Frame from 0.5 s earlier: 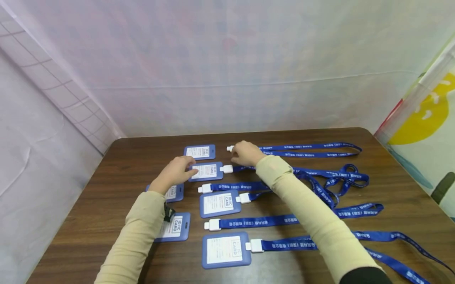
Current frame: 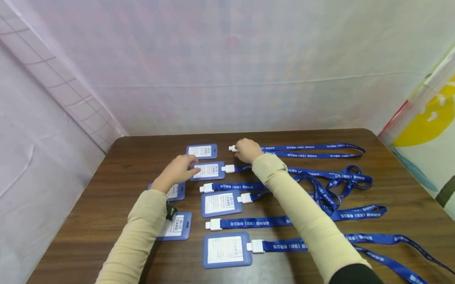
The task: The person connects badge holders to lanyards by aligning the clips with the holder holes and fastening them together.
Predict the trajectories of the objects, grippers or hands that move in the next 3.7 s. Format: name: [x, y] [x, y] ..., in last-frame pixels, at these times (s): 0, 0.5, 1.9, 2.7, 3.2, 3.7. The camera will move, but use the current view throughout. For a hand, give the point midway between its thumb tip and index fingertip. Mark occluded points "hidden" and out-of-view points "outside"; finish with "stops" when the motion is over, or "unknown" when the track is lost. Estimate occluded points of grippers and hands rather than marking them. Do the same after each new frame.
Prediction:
left hand: [198, 167] [199, 165] [194, 148] [193, 155] stops

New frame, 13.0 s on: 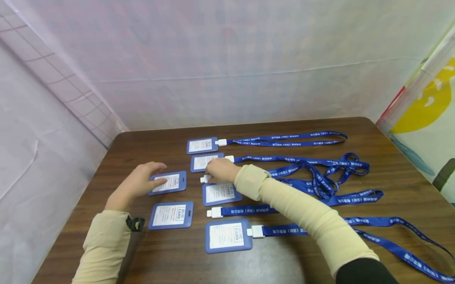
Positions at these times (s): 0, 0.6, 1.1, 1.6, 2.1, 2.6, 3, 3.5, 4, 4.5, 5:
blue lanyard with white clip: [279, 172] [276, 172] [275, 172] [275, 172] [274, 172] [273, 172] [272, 171] [271, 171] [269, 171] stops
left hand: [164, 174] [165, 177] [167, 182] [170, 182] stops

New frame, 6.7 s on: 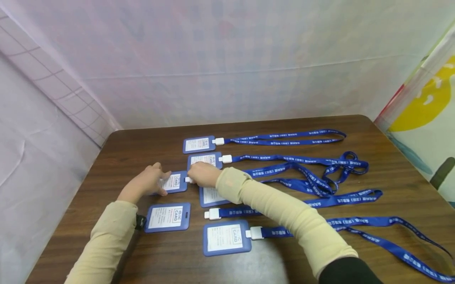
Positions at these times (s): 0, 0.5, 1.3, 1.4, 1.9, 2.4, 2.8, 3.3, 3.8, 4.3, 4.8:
blue lanyard with white clip: [253, 211] [253, 211] [253, 211] [253, 211] [253, 211] [253, 211] [253, 211] [253, 211] [253, 211] [311, 217] [303, 216]
left hand: [168, 182] [169, 183] [168, 183] [168, 182] [169, 181] [166, 181] [161, 184] [161, 189] [161, 194] [164, 197] [169, 205]
right hand: [192, 181] [191, 181] [191, 180] [191, 180] [203, 176] [215, 184] [222, 187] [229, 200] [227, 210] [215, 213] [214, 216]

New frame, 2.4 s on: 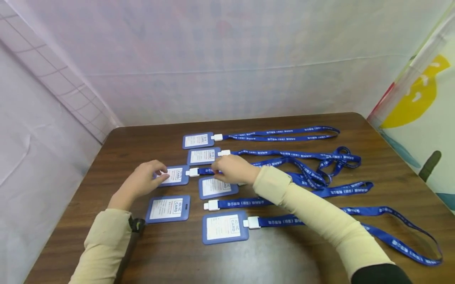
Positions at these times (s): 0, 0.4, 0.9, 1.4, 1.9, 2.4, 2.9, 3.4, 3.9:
blue lanyard with white clip: [267, 202] [267, 202] [267, 202] [267, 202] [303, 197] [297, 197] [295, 197] [293, 197] [291, 198]
left hand: [166, 174] [162, 176] [162, 181] [162, 186] [165, 189] [169, 197] [173, 208] stops
right hand: [214, 177] [220, 180] [228, 192] [225, 201] [213, 205] [213, 208] [213, 208] [212, 207] [209, 207]

